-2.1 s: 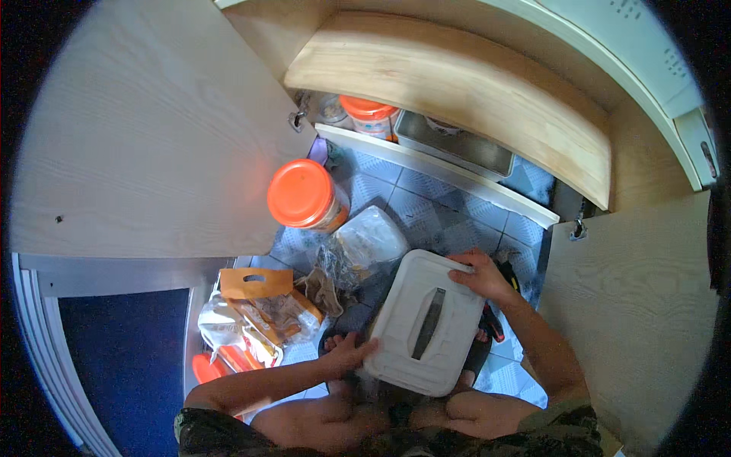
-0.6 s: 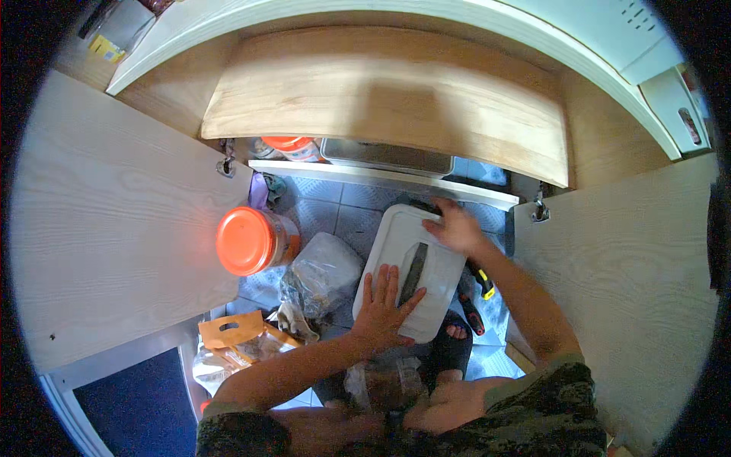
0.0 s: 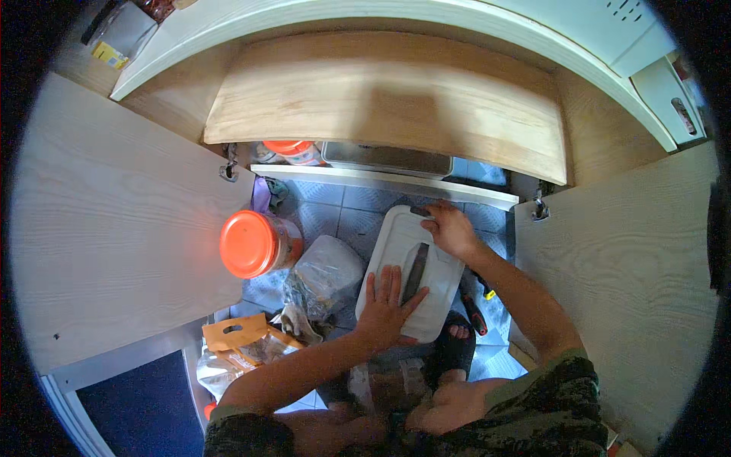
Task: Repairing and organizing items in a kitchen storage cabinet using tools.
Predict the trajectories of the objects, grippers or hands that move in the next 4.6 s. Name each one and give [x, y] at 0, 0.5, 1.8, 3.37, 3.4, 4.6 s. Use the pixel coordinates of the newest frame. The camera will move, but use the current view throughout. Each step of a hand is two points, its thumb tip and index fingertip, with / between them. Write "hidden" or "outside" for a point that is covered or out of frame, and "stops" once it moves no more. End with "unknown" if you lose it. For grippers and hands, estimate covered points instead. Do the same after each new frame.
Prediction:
white lidded storage box: [413, 272] [418, 270] [421, 254] [496, 180] [496, 180] [514, 181]
left hand: [415, 341]/[426, 287] [406, 315]/[425, 280] [390, 282]/[372, 255] [472, 158]/[467, 151] [474, 158]/[469, 150] [474, 193]/[473, 170]
right hand: [423, 227]/[428, 211] [425, 227]/[429, 203] [452, 280]/[462, 270] [495, 181]/[501, 168] [496, 176]/[502, 166] [499, 176]/[488, 184]

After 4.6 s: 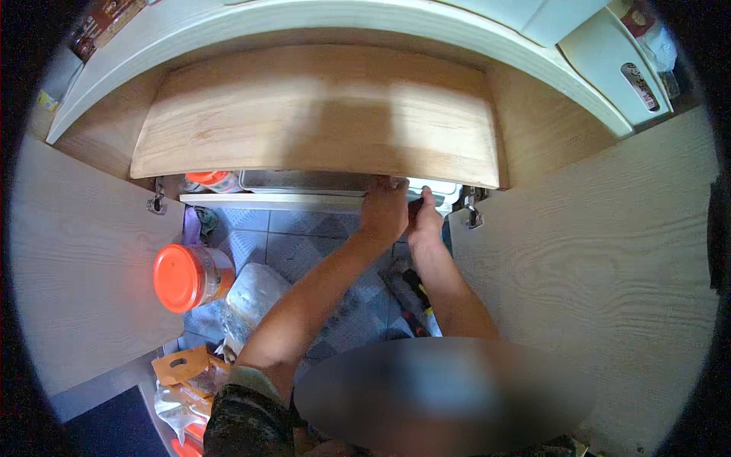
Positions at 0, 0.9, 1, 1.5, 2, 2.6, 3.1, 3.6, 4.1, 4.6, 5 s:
white lidded storage box: [434, 192] [407, 203] stops
printed packet of brown food: hidden [349, 410] [347, 411] [371, 297] [411, 203] [420, 217] [376, 336] [361, 350] stops
bulky white and clear plastic bag: [254, 299] [254, 299] [254, 299] [254, 299] [254, 299] [254, 299] [254, 299] [249, 315] [305, 283] [416, 244] [430, 214]
left hand: [403, 206]/[401, 182] [324, 410]/[328, 387] [324, 411]/[324, 390] [341, 326]/[336, 303] [408, 192]/[394, 171] [406, 229]/[387, 209] [346, 340]/[340, 316] [259, 318]/[242, 325] [305, 280]/[272, 267] [402, 256]/[386, 229] [374, 185]/[368, 172]
right hand: [431, 185]/[420, 194] [371, 403]/[369, 386] [369, 405]/[367, 386] [400, 235]/[382, 229] [432, 207]/[424, 203] [423, 249]/[424, 241] [275, 294]/[274, 278] [270, 295]/[281, 269] [348, 264]/[344, 262] [447, 251]/[425, 240] [438, 227]/[449, 217]

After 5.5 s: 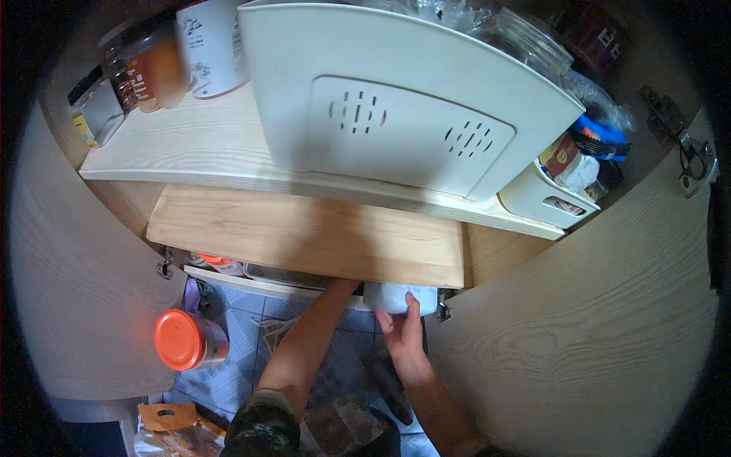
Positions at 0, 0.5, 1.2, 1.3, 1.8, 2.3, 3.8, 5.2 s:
printed packet of brown food: [342, 426] [342, 426] [342, 426] [342, 426] [342, 426] [342, 426] [416, 286] [388, 298]
bulky white and clear plastic bag: [401, 297] [394, 295] [385, 292] [385, 292] [378, 289] hidden hidden hidden
beige cloth: [278, 332] [278, 332] [278, 332] [278, 332] [278, 332] [278, 332] [278, 332] [274, 355]
left hand: [367, 261]/[362, 245] [382, 265]/[380, 249] [379, 250]/[374, 234] [384, 252]/[378, 236] [395, 305]/[381, 274] [330, 389]/[324, 376] [396, 272]/[391, 258] outside/[268, 450]
right hand: [410, 294]/[397, 291] [409, 260]/[396, 253] [397, 250]/[402, 242] [402, 254]/[407, 246] [404, 270]/[412, 263] [359, 379]/[372, 372] [425, 276]/[428, 272] [307, 344]/[301, 313]

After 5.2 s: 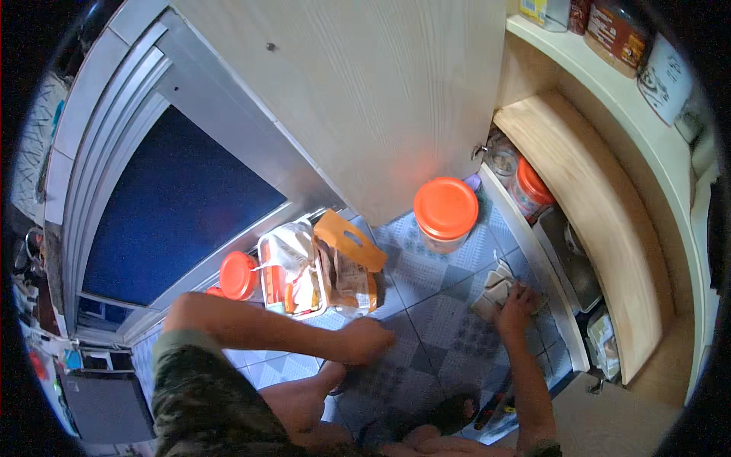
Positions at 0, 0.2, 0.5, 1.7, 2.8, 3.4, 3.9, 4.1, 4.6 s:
beige cloth: [498, 292] [486, 293] [521, 306] [647, 338] [585, 156] [612, 178] [593, 202] [642, 349] [625, 346]
left hand: [387, 351]/[393, 343] [374, 340]/[387, 308] [496, 318]/[514, 245] [475, 250]/[479, 242] [503, 175]/[511, 140] [505, 153]/[507, 126] [495, 144]/[496, 121] stops
right hand: [498, 305]/[520, 281] [504, 297]/[505, 283] [557, 286]/[549, 267] [647, 302]/[655, 315] [582, 153]/[586, 157] [566, 123]/[573, 114] [584, 186]/[591, 173] [649, 281]/[658, 278] [599, 346]/[616, 339]

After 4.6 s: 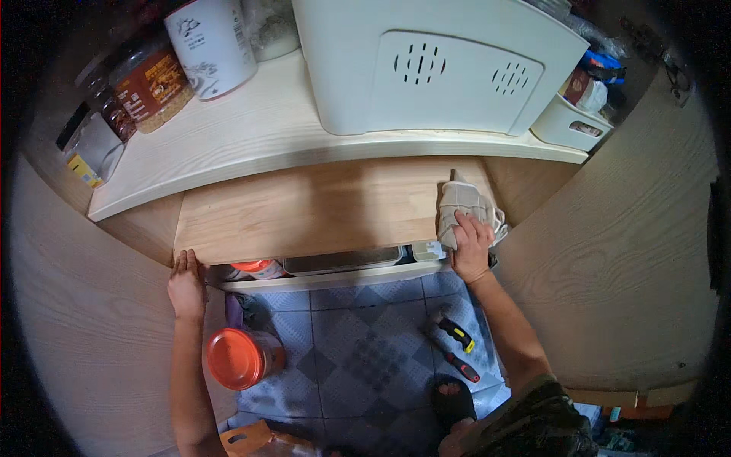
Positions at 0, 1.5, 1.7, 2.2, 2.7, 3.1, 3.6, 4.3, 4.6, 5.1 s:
beige cloth: [468, 214] [389, 365] stops
claw hammer with black and yellow handle: [455, 331] [451, 324] [450, 317] [403, 286] [458, 312] [503, 265] [502, 262] [502, 269] [512, 261] [509, 249]
left hand: [201, 267]/[187, 253] [291, 358]/[289, 354] [289, 365]/[287, 360] [287, 359]/[284, 353] [284, 364]/[283, 359] [294, 360]/[292, 353] [294, 362]/[293, 353] [296, 360]/[295, 350] [297, 359]/[297, 352] [301, 358]/[301, 352]
right hand: [451, 246]/[454, 226] [450, 330]/[458, 315] [448, 332]/[451, 317] [406, 301]/[417, 284] [462, 326]/[460, 309] [514, 284]/[509, 270] [521, 270]/[520, 264] [516, 274]/[517, 269] [521, 261]/[524, 256] [518, 259]/[521, 249]

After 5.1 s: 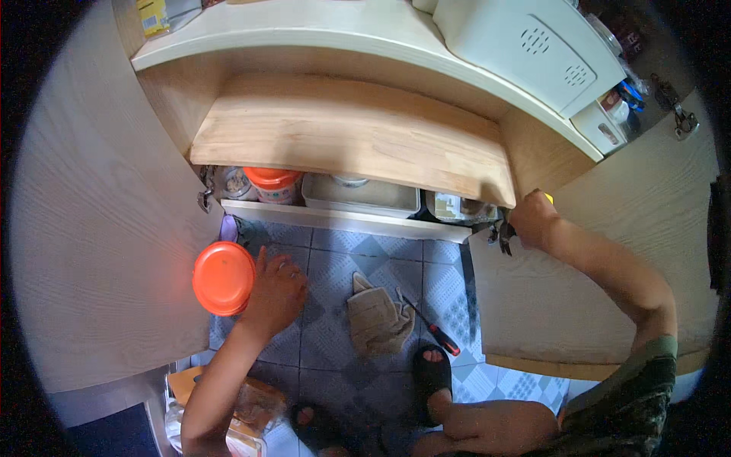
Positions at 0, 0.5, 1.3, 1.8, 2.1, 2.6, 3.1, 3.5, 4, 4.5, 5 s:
claw hammer with black and yellow handle: [516, 226] [518, 216] [416, 297] [402, 307] [394, 267] [246, 101] [224, 98] [227, 109] [221, 103] [342, 292] [320, 278]
left hand: [300, 290]/[301, 284] [302, 294]/[301, 288] [287, 210]/[280, 169] [224, 170]/[206, 137] [234, 169]/[214, 135] [242, 168]/[218, 136] [242, 167]/[220, 135] [243, 169]/[223, 135] [241, 164]/[222, 134] [258, 204]/[255, 177] [291, 325]/[292, 313]
right hand: [527, 233]/[529, 225] [529, 230]/[528, 221] [427, 307]/[424, 299] [409, 323]/[393, 309] [400, 280]/[387, 270] [240, 81]/[241, 97] [220, 90]/[228, 114] [223, 103]/[231, 117] [221, 103]/[230, 122] [347, 304]/[346, 287] [320, 297]/[325, 276]

